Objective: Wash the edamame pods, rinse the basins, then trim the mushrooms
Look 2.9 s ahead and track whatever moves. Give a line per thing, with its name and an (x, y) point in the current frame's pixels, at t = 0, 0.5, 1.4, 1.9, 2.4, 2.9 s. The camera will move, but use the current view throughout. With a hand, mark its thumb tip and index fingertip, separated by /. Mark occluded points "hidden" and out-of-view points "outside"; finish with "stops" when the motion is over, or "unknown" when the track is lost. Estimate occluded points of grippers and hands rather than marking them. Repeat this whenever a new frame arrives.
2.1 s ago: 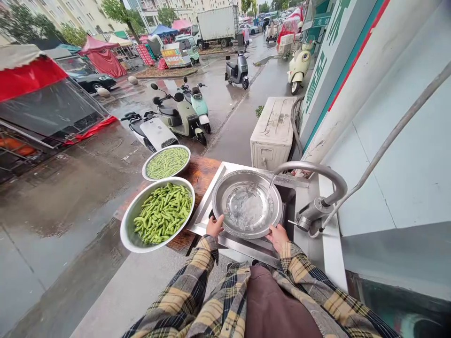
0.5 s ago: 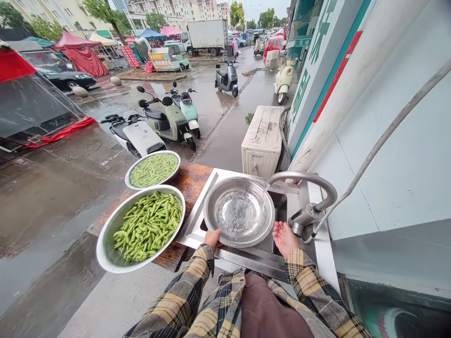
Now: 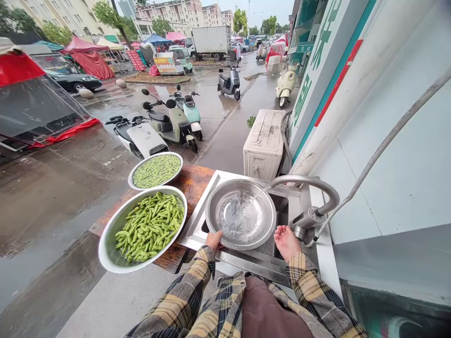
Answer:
right hand: (285, 226)/(284, 227) (286, 226)/(284, 227) (285, 224)/(282, 225) (276, 234)/(277, 235) (267, 230)/(268, 233) (268, 231)/(269, 233)

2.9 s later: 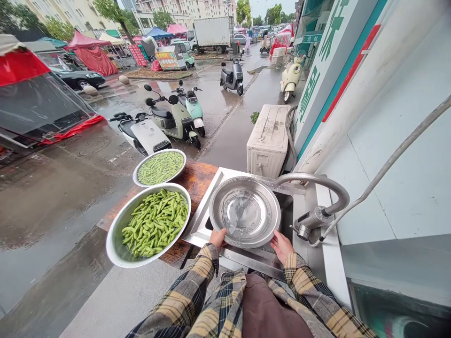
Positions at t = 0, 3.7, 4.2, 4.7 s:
empty stainless steel basin: (245, 211) (27, 288) (1, 297) outside
green-handled scissors: hidden hidden (195, 221) (147, 241)
left hand: (229, 231)/(225, 224) (65, 334)/(62, 321) unknown

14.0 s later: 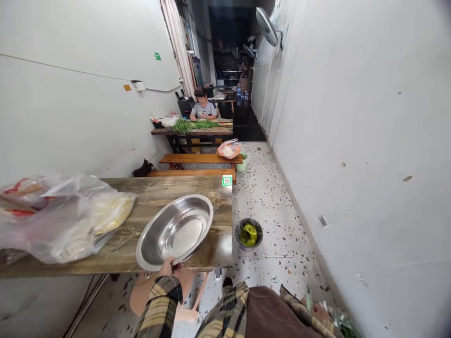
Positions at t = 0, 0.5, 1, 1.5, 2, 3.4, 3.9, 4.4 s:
empty stainless steel basin: hidden (175, 207) (187, 205) (187, 205) (187, 205) (195, 202) (202, 201) (202, 201)
green-handled scissors: hidden hidden (293, 188) (272, 172) (263, 165) (221, 152) (187, 159) (181, 155)

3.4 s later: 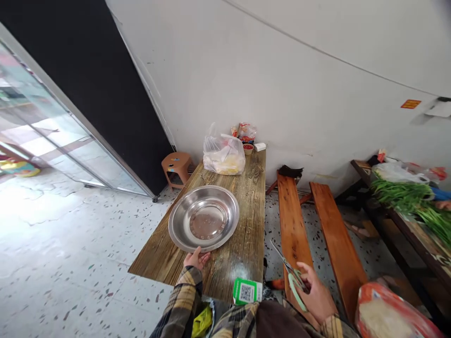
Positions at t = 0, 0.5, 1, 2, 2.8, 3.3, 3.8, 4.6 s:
green-handled scissors: (291, 273) (267, 200) (262, 190) (235, 147) (246, 160) (235, 148) (233, 142) (245, 123)
white plastic bag of yellowish food: (224, 155) (224, 155) (224, 155) (225, 159) (226, 163) stops
clear bag of mushrooms: hidden hidden hidden (233, 150) (233, 150) (231, 149) (232, 146) (244, 132)
left hand: (199, 245)/(199, 246) (200, 277)/(200, 280) (244, 263)/(241, 268) (251, 172)/(249, 180) (243, 160)/(243, 160) (234, 163)/(232, 166) (237, 164)/(236, 166) (246, 163)/(244, 171)
right hand: (292, 280)/(296, 268) (270, 199)/(264, 202) (261, 191)/(257, 191) (240, 152)/(234, 146) (250, 161)/(243, 159) (235, 149)/(233, 147) (234, 143)/(232, 143) (244, 126)/(242, 125)

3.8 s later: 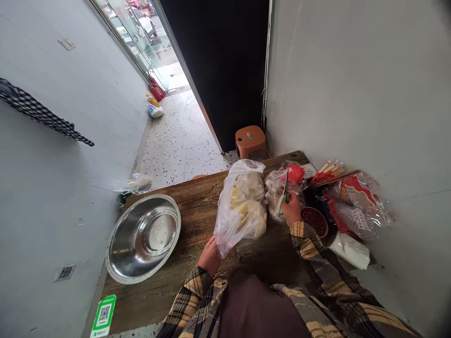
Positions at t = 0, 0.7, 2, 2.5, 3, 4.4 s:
green-handled scissors: (284, 192) (299, 220) (223, 266) (248, 230) (249, 237) (241, 245)
white plastic bag of yellowish food: (242, 205) (242, 205) (253, 203) stops
clear bag of mushrooms: (280, 192) (273, 231) (197, 279) (215, 246) (215, 251) (215, 258)
left hand: (223, 236)/(225, 233) (224, 258)/(225, 252) unknown
right hand: (277, 196)/(281, 190) (284, 226)/(288, 214) (226, 272)/(224, 259) (248, 238)/(249, 231) (246, 243)/(249, 233) (238, 253)/(239, 243)

